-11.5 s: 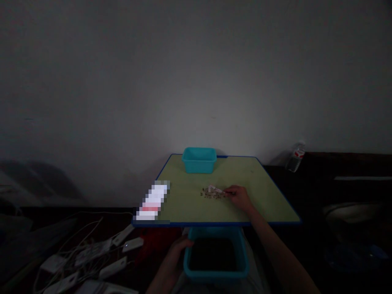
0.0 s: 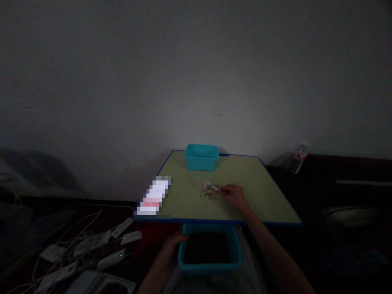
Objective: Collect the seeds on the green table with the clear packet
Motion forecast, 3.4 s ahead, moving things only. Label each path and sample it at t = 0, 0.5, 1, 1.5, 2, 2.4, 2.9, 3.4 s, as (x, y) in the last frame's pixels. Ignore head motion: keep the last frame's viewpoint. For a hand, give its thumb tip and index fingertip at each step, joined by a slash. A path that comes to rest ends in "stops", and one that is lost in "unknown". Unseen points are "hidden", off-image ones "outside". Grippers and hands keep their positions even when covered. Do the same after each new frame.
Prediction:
clear plastic packet: (211, 187) (208, 189) (207, 190) (211, 193) (213, 196) (214, 195) stops
right hand: (222, 193)/(219, 190) (219, 195)/(216, 191) (218, 197)/(215, 194) (223, 201)/(220, 198) (225, 205)/(222, 203) (226, 203)/(223, 201) stops

